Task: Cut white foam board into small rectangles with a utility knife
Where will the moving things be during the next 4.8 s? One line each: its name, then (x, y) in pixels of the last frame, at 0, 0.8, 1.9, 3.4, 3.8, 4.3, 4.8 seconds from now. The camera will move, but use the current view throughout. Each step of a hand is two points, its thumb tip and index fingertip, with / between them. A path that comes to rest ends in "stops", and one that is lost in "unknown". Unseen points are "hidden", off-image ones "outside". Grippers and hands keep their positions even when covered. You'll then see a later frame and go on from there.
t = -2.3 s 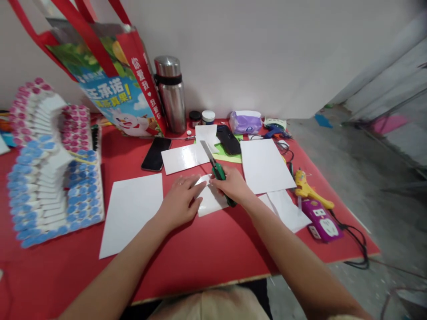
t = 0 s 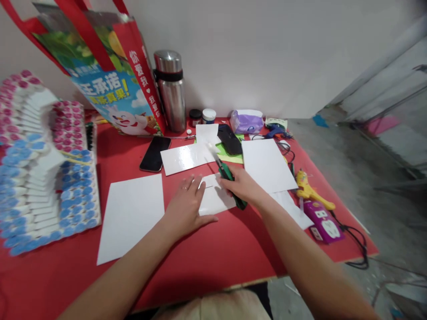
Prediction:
green utility knife: (226, 173) (226, 201) (228, 208) (244, 202) (267, 169) (236, 180) (250, 205)
white foam board rectangle: (214, 196) (213, 197) (213, 196) (211, 200) (213, 202) (212, 202) (211, 205)
small white foam board strip: (209, 181) (207, 182) (207, 184) (206, 183) (211, 185) (202, 184) (180, 170)
white foam board offcut: hidden hidden hidden (235, 191) (249, 158) stops
left hand: (218, 219)/(207, 183) (216, 212)/(207, 184) (216, 209)/(205, 182) (216, 211)/(207, 182) (216, 214)/(214, 184) (200, 190)/(197, 173) (181, 175)/(177, 165)
right hand: (220, 182)/(223, 181) (225, 202)/(219, 180) (233, 211)/(221, 186) (235, 208)/(248, 203) (253, 173)/(264, 170) (238, 188)/(243, 184) (208, 211)/(209, 180)

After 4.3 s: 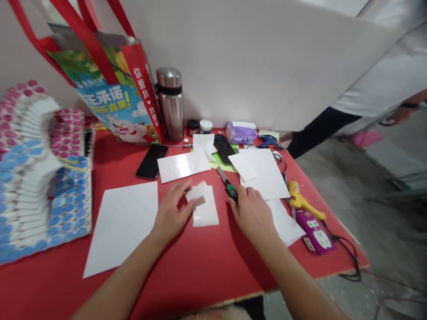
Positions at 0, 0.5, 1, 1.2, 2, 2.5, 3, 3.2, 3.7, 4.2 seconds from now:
green utility knife: (230, 188) (243, 213) (243, 213) (243, 213) (243, 213) (232, 191) (234, 189) (228, 193) (221, 194) (219, 194)
white foam board rectangle: (206, 210) (205, 213) (211, 205) (208, 201) (203, 202) (212, 205) (207, 195) stops
small white foam board strip: (197, 192) (176, 178) (182, 181) (183, 181) (183, 187) (177, 190) stops
left hand: (194, 197)/(193, 181) (177, 182)/(173, 172) (180, 184)/(178, 173) (180, 183)/(179, 172) (177, 193)/(183, 186) (217, 217)/(215, 200) (212, 202)/(210, 191) stops
right hand: (232, 196)/(237, 192) (203, 219)/(204, 188) (208, 196)/(204, 181) (208, 194)/(209, 185) (220, 194)/(218, 186) (232, 199)/(236, 193) (232, 194)/(233, 191) (227, 199)/(226, 195) (225, 202)/(219, 188) (227, 203)/(217, 184)

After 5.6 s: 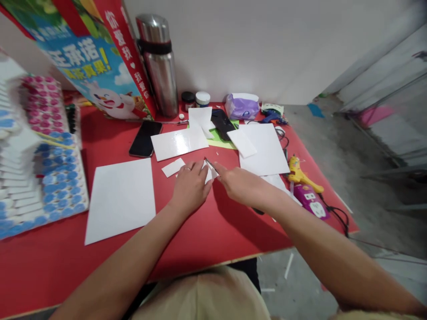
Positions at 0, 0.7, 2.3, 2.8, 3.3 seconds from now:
green utility knife: (216, 171) (221, 177) (231, 158) (231, 163) (231, 163)
white foam board rectangle: (206, 174) (207, 172) (200, 170) (195, 167) (190, 174)
left hand: (211, 178)/(208, 166) (211, 178)/(208, 167) (211, 176)/(198, 148) (206, 171)/(189, 147) (189, 165)/(183, 153)
right hand: (226, 180)/(214, 162) (229, 188)/(222, 172) (224, 174)/(223, 175) unknown

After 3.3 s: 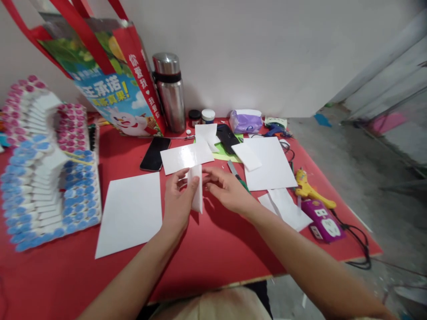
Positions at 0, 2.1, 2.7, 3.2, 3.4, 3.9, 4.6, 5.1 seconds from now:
white foam board rectangle: (196, 188) (215, 190) (210, 189) (214, 189) (214, 189) (204, 188) (206, 188) (213, 192)
small white foam board strip: hidden (188, 188) (189, 199) (203, 196) (200, 198) (195, 198) (195, 199) (193, 192)
left hand: (195, 180)/(190, 168) (185, 190)/(190, 182) (191, 207)/(194, 192) (205, 203)/(204, 183) (205, 203)/(204, 184) (203, 200)/(200, 169) (200, 202)/(200, 170) (189, 171)/(207, 174)

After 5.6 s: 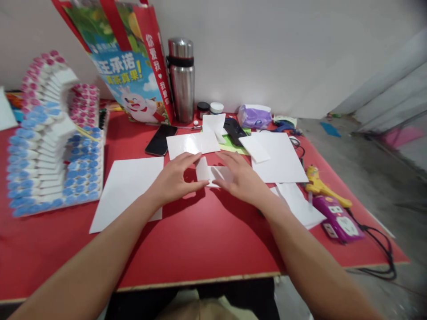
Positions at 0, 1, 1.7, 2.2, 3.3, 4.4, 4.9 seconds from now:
white foam board rectangle: (220, 176) (214, 177) (218, 173) (216, 172) (216, 174) (214, 175) (211, 174)
left hand: (211, 182)/(207, 156) (209, 189)/(212, 165) (208, 172)/(210, 162) (206, 173)/(207, 162) (209, 176)/(204, 171) (210, 179)/(206, 171) (209, 176)/(200, 175)
right hand: (212, 180)/(213, 154) (208, 188)/(203, 162) (214, 185)/(207, 160) (214, 185)/(207, 160) (210, 187)/(206, 161) (210, 188)/(204, 163) (205, 193)/(203, 160)

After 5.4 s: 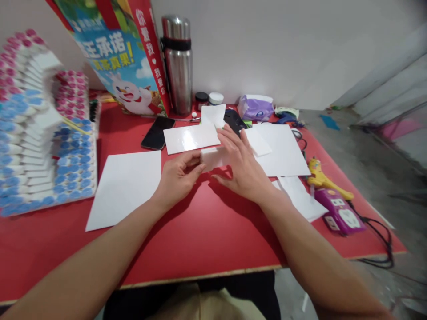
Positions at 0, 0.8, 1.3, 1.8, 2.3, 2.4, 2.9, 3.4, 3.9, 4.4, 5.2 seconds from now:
green utility knife: (243, 161) (243, 161) (243, 161) (243, 161) (243, 161) (243, 161) (243, 161) (247, 169) (245, 163) (222, 168) (223, 175)
white foam board rectangle: (216, 158) (213, 171) (212, 174) (213, 174) (211, 175) (210, 175) (211, 175) (217, 166) stops
small white foam board strip: (206, 160) (204, 170) (204, 174) (205, 175) (203, 176) (203, 176) (204, 176) (204, 170) stops
left hand: (208, 166)/(206, 157) (211, 172)/(203, 168) (198, 169)/(197, 168) (204, 186)/(201, 176) (202, 184)/(200, 176) (202, 184)/(200, 176) (201, 186)/(199, 175) (203, 180)/(204, 168) (206, 180)/(204, 171) (205, 179)/(204, 174) (205, 180)/(203, 176)
right hand: (211, 175)/(213, 134) (208, 185)/(203, 159) (208, 188)/(204, 166) (207, 190)/(202, 166) (209, 187)/(200, 165) (209, 187)/(200, 164) (209, 187)/(199, 164) (244, 175)/(251, 163) (247, 175)/(244, 154) (232, 179)/(221, 158) (232, 180)/(220, 169)

